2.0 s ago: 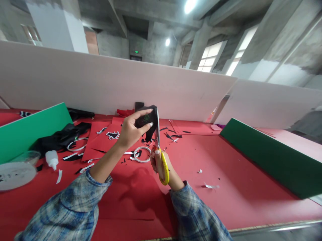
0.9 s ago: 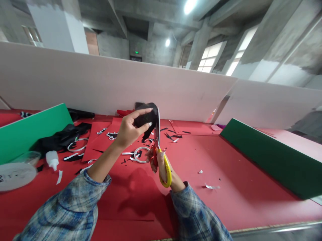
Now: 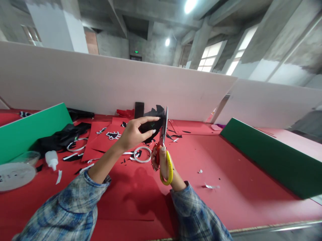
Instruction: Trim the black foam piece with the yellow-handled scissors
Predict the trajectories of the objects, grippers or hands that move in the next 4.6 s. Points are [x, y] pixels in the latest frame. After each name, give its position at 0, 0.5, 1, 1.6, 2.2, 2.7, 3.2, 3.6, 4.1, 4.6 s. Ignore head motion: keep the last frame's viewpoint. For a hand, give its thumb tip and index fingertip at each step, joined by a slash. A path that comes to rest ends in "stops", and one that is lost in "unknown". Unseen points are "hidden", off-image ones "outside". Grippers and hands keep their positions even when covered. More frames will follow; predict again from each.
black foam piece: [153, 123] [153, 123] [153, 122] [146, 120] [137, 111] [139, 114] [141, 115] [139, 113] [138, 113] [134, 111]
yellow-handled scissors: [164, 147] [163, 147] [164, 147] [160, 149] [155, 152] stops
left hand: [154, 130]/[160, 119] [152, 130]/[161, 118] [151, 129]/[162, 115] [148, 124]/[154, 108] [145, 115]/[139, 99] [147, 116]/[140, 101] [149, 117]/[142, 103] [147, 116]/[140, 101] [146, 115]/[138, 101] [142, 112]/[134, 99]
right hand: [163, 143]/[153, 157] [162, 143]/[154, 157] [162, 142]/[155, 157] [159, 149]/[146, 156] [155, 152]/[141, 158] [154, 153]/[143, 165] [153, 151]/[147, 165] [151, 152]/[149, 166] [149, 151]/[147, 163] [150, 155]/[145, 162]

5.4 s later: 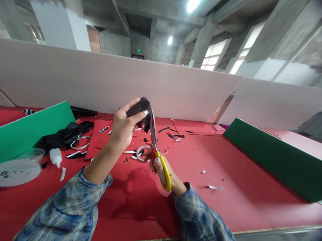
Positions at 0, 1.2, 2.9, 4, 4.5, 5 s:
black foam piece: [140, 111] [144, 113] [140, 111] [142, 111] [148, 117] [148, 117]
left hand: [148, 112]/[142, 98] [150, 114]/[143, 103] [148, 114]/[142, 100] [150, 115]/[145, 100] [156, 123]/[153, 106] [156, 123]/[154, 106]
right hand: [156, 156]/[143, 158] [154, 151]/[151, 163] [153, 152]/[150, 166] [160, 156]/[143, 163] [162, 151]/[149, 163] [160, 148]/[153, 161]

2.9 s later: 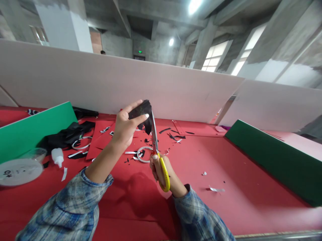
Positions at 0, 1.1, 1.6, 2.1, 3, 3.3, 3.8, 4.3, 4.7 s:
black foam piece: [142, 112] [144, 113] [150, 118] [150, 118] [149, 117] [149, 117] [143, 125] [128, 192] [129, 185]
yellow-handled scissors: [157, 152] [159, 153] [163, 151] [163, 151] [163, 151] [163, 151] [170, 146] [172, 151] [173, 152]
left hand: [150, 115]/[144, 102] [152, 117]/[147, 101] [158, 124]/[155, 107] [157, 124]/[155, 107] [156, 122]/[154, 106] [155, 123]/[153, 105] [144, 138]/[153, 114] [117, 196]/[140, 171] [120, 181]/[130, 159]
right hand: [155, 153]/[151, 167] [162, 157]/[145, 164] [164, 152]/[151, 164] [162, 149]/[154, 162] unknown

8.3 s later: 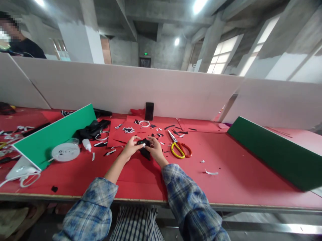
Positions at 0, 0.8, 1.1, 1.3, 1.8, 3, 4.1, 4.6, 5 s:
black foam piece: [144, 147] [140, 127] [142, 126] [148, 114] [149, 114] [152, 114] stops
yellow-handled scissors: [178, 147] [183, 135] [184, 131] [173, 132] hidden [164, 136] stops
left hand: [147, 144]/[143, 141] [142, 127]/[143, 117] [144, 127]/[145, 115] [151, 119]/[152, 104] [152, 116]/[154, 101] [156, 118]/[158, 103] stops

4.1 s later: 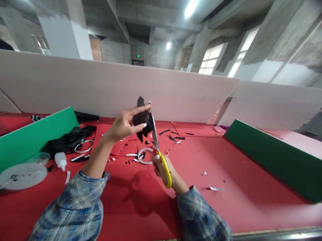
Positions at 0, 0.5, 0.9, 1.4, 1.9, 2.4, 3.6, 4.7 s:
left hand: [147, 125]/[152, 106] [146, 125]/[153, 106] [147, 125]/[152, 106] [146, 126]/[153, 106] [144, 125]/[151, 104] [147, 125]/[153, 106] [150, 124]/[155, 104] [145, 118]/[145, 98]
right hand: [155, 154]/[155, 165] [156, 153]/[157, 166] [157, 152]/[157, 164] [156, 152]/[156, 164] [161, 155]/[150, 156] [161, 154]/[154, 162] [157, 150]/[155, 163] [162, 156]/[151, 159]

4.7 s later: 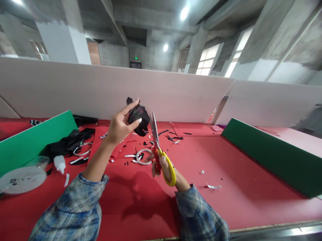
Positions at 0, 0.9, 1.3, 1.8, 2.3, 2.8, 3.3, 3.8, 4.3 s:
black foam piece: [138, 118] [138, 120] [138, 120] [137, 120] [136, 118] [138, 120] [138, 120] [137, 119] [135, 126]
left hand: [141, 119]/[141, 100] [139, 123]/[141, 104] [140, 124]/[142, 104] [138, 123]/[141, 103] [137, 123]/[139, 102] [139, 124]/[142, 104] [139, 125]/[143, 104] [140, 121]/[141, 105] [139, 120]/[136, 112]
right hand: [158, 156]/[149, 159] [155, 153]/[153, 168] [154, 152]/[153, 167] [152, 152]/[154, 166] [156, 153]/[151, 164] [156, 156]/[151, 167] [152, 152]/[156, 169] [155, 153]/[150, 166] [150, 158]/[149, 167]

